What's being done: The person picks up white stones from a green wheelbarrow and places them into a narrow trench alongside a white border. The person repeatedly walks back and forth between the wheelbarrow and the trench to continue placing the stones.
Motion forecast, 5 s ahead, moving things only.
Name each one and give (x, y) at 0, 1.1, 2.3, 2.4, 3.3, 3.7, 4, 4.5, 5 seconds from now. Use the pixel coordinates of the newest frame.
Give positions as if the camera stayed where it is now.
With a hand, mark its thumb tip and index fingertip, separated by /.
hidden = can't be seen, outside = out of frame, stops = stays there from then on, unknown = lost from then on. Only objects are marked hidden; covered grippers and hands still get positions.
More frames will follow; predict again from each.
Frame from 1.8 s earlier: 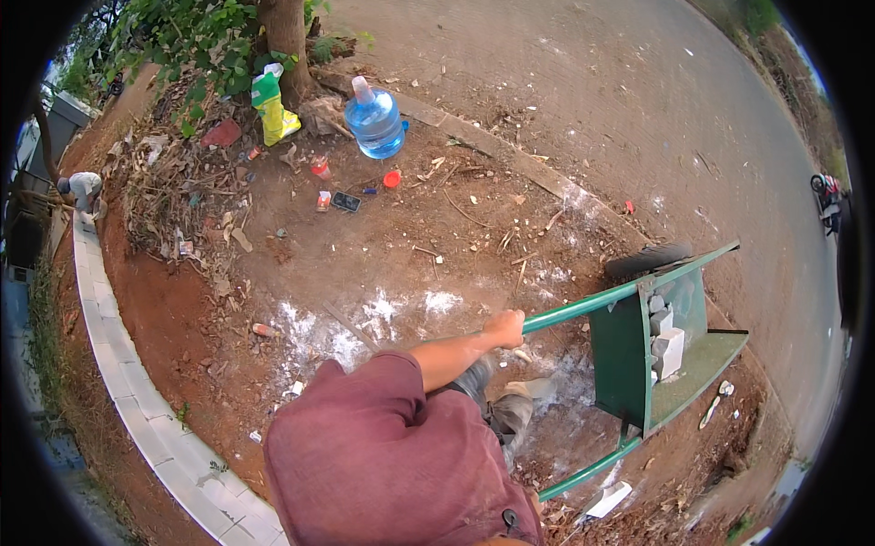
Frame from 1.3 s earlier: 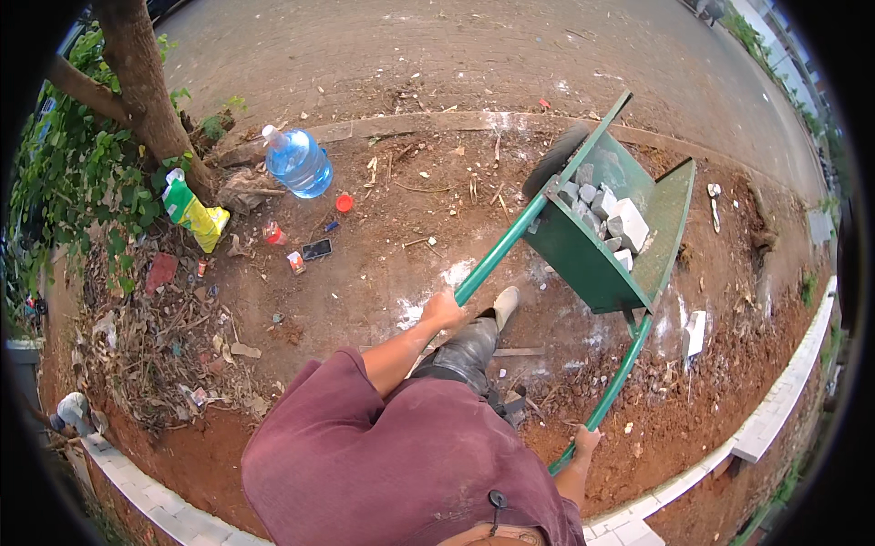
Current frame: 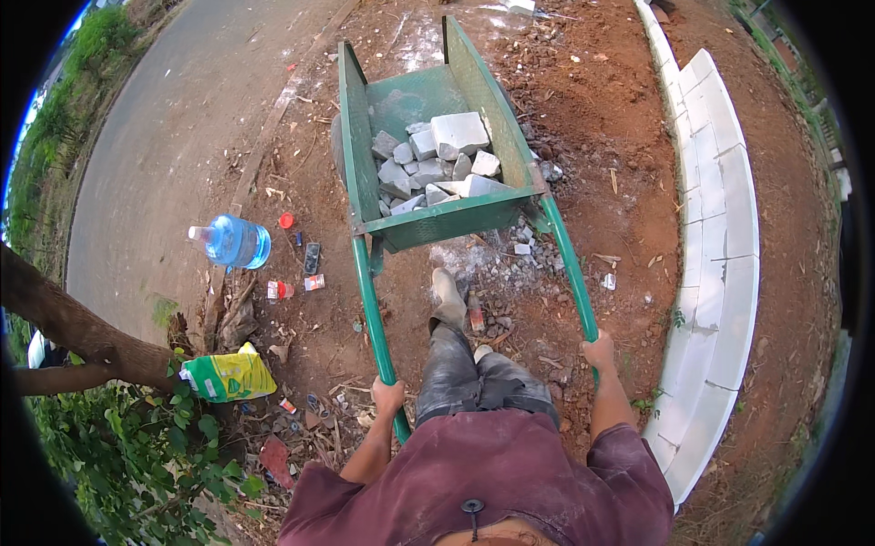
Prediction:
green wheelbarrow: (431, 150) (433, 296) (434, 283) stops
thick white stone block: (481, 188) (481, 188) (477, 337) (476, 338) (513, 373) (519, 460) (487, 524) outside outside
bunch of small white stones: hidden (373, 302) (373, 302) (373, 302) (351, 298) (355, 308) (362, 297) (433, 346) (544, 380)
left hand: (403, 386)/(394, 384) (365, 473)/(364, 472) (409, 341)/(411, 308) (411, 338)/(412, 305) (393, 322)/(400, 308) (387, 317)/(390, 306) (387, 324)/(387, 315) (455, 400)/(456, 386) (581, 423)/(584, 415)
right hand: (584, 344)/(590, 338) (495, 473)/(505, 474) (449, 355)/(483, 349) (450, 355)/(481, 348) (465, 436)/(477, 430) (460, 514)/(472, 512) (441, 536)/(449, 534) (464, 539)/(467, 537) outside

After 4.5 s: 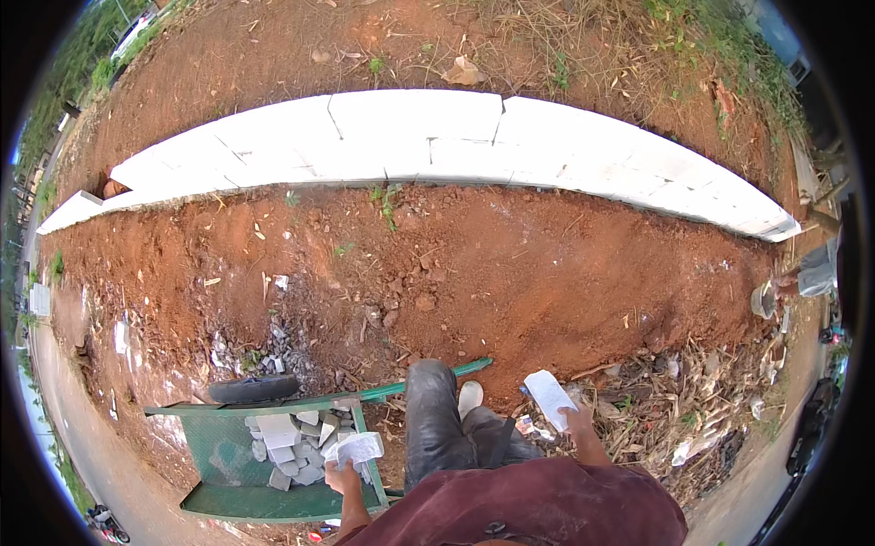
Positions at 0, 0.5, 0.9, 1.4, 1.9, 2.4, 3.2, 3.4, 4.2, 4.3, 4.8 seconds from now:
thick white stone block: (551, 400) (562, 343) (576, 329) (551, 304) (576, 177) (541, 81) (536, 89) hidden hidden hidden hidden
bunch of small white stones: (355, 449) (354, 357) (359, 253) (420, 105) (476, 113) (476, 113) (476, 113) hidden hidden hidden hidden
left hand: (350, 462)/(335, 463) (342, 349)/(330, 351) (340, 229)/(330, 229) (409, 79)/(399, 83) (457, 101)/(448, 97) (418, 136)/(396, 129) (428, 116)/(397, 112) (431, 129)/(402, 128) (442, 402)/(453, 409) (422, 407)/(434, 413) (323, 410)/(336, 413)
right hand: (558, 409)/(562, 400) (575, 351)/(577, 343) (584, 343)/(586, 338) (553, 306)/(553, 308) (600, 176)/(603, 177) (558, 77)/(557, 76) (536, 87)/(537, 89) (548, 106)/(548, 110) (261, 255)/(263, 252) (244, 301)/(245, 297) (266, 418)/(257, 423)

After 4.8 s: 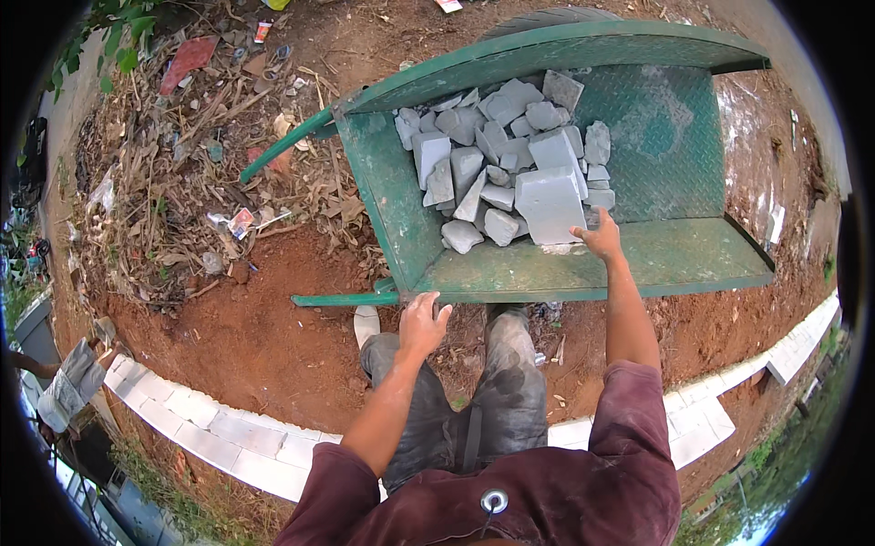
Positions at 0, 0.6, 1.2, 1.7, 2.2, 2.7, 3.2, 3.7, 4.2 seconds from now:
large white stone slab: (550, 205) (545, 208) (464, 271) (430, 322) (368, 377) (262, 448) (345, 483) (309, 446) (264, 409)
rectangular white stone block: (554, 152) (554, 152) (554, 152) (554, 175) (533, 197) (476, 205) (339, 249) (279, 205) (156, 243)
left hand: (447, 305)/(433, 291) (471, 280)/(452, 266) (456, 315)/(420, 277) (446, 354)/(402, 355) (407, 393)/(371, 394) (291, 450)/(276, 454) (360, 475)/(354, 483) (329, 447)/(340, 459) (274, 406)/(291, 412)
right hand: (573, 230)/(595, 208) (554, 231)/(575, 210) (509, 249)/(500, 205) (546, 192)/(580, 169) (535, 226)/(553, 187) (473, 270)/(486, 215) (328, 316)/(323, 269) (246, 258)/(240, 213) (140, 280)/(126, 261)

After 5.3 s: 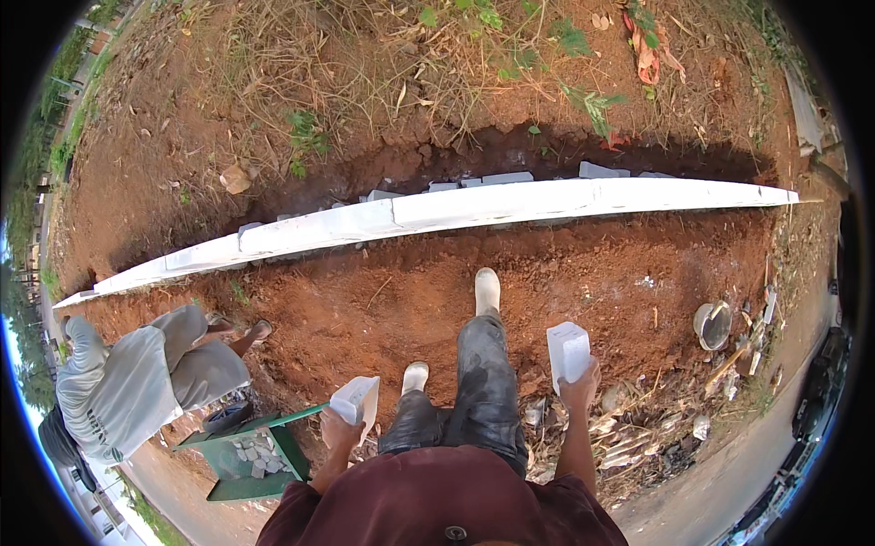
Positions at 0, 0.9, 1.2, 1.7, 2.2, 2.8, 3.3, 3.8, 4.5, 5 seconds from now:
large white stone slab: (355, 403) (400, 402) (455, 327) (535, 243) (589, 214) (644, 193) (756, 154) (763, 160) hidden hidden
rectangular white stone block: (569, 355) (556, 181) (543, 187) (543, 187) (543, 187) (543, 187) (543, 187) (543, 187) hidden hidden
left hand: (365, 426)/(329, 410) (420, 423)/(373, 411) (453, 355)/(418, 321) (502, 286)/(475, 237) (417, 365)/(394, 339) (454, 355)/(427, 340) (537, 368)/(515, 367) (552, 359)/(531, 361) (538, 434)/(535, 441) (484, 416)/(492, 418)
right hand: (563, 381)/(592, 357) (578, 175)/(573, 148) (518, 287)/(491, 227) (559, 246)/(545, 215) (600, 228)/(602, 191) (661, 191)/(660, 204) (757, 144)/(769, 176) (666, 197)/(677, 183) (541, 244)/(546, 235) (355, 252)/(362, 242)

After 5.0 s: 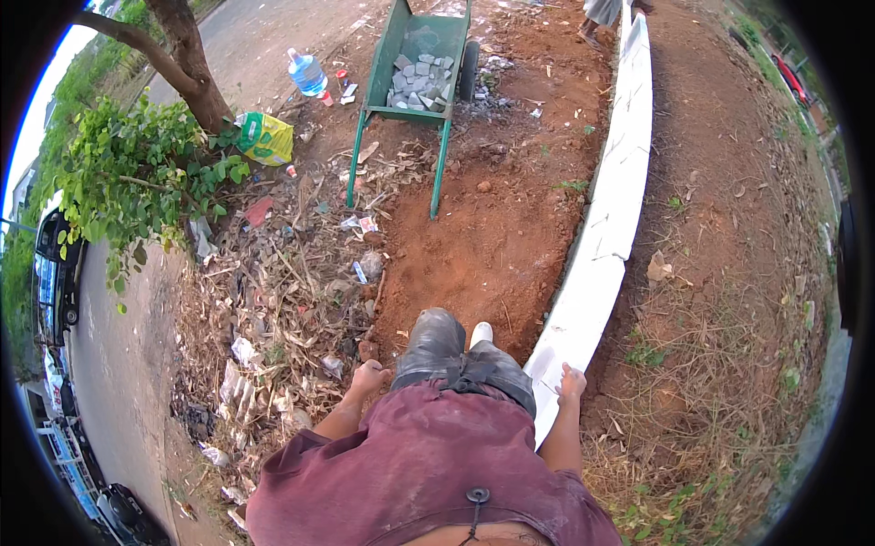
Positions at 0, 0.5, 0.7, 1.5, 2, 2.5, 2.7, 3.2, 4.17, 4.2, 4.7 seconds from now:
small narrow white stone: hidden hidden hidden (428, 104) (428, 104) (428, 104) (430, 98) (438, 98) (439, 88) stops
left hand: (389, 373)/(378, 371) (415, 321)/(407, 327) (405, 260)/(397, 266) (397, 115)/(389, 119) (415, 101)/(395, 105) (422, 104)/(406, 115) (419, 107)/(406, 113) (415, 114)/(421, 102) (414, 112)/(415, 98) (413, 111)/(415, 97) (420, 106)/(403, 112)
right hand: (562, 364)/(564, 369) (554, 232)/(560, 237) (544, 213)/(549, 217) (456, 85)/(461, 87) (431, 106)/(433, 91) (433, 110)/(432, 99) (432, 103)/(436, 96) (426, 105)/(437, 103) (421, 110)/(439, 117) (420, 110)/(438, 116) (423, 98)/(433, 101)

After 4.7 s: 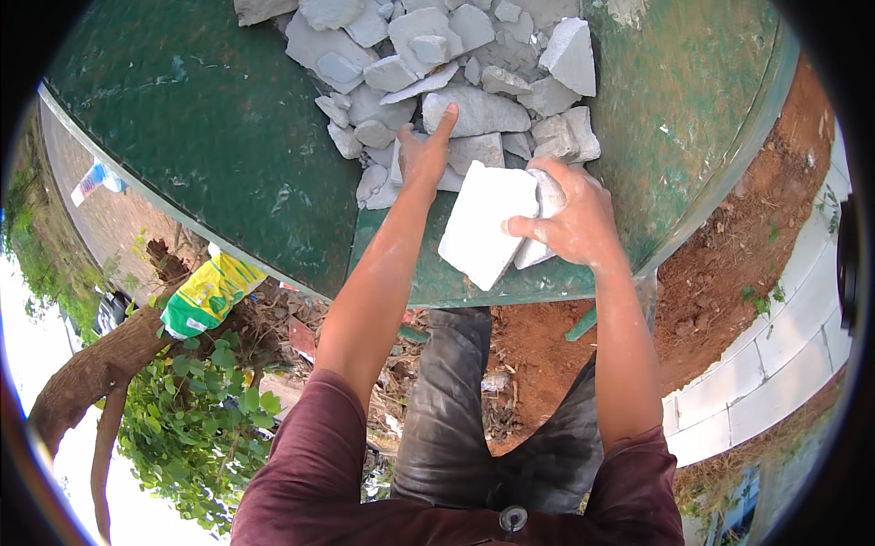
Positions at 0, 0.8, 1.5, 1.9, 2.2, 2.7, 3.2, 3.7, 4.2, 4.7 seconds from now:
pair of white stone chunks: (500, 222) (552, 419) (539, 429) (557, 417) (580, 417) (574, 410) (579, 398) (577, 391) (650, 457) (536, 452)
long wedge-shaped white stone: (474, 111) (467, 138) (449, 161) (448, 126) (440, 127) (472, 150) (437, 150) (480, 150) (427, 205) (584, 379)
left hand: (458, 120)/(405, 129) (457, 163)/(429, 156) (423, 170)/(405, 167) (423, 133)/(400, 141) (389, 110)/(400, 130) (476, 187)/(421, 137) (418, 140)/(389, 133) (479, 165)/(452, 121) (410, 222)/(384, 180) (559, 395)/(551, 307)
right hand: (512, 229)/(535, 170) (573, 427)/(612, 379) (561, 436)/(596, 392) (577, 430)/(607, 385) (596, 429)/(623, 387) (592, 423)/(615, 381) (596, 413)/(620, 369) (593, 408)/(619, 367) (652, 469)/(675, 436) (536, 468)/(526, 461)

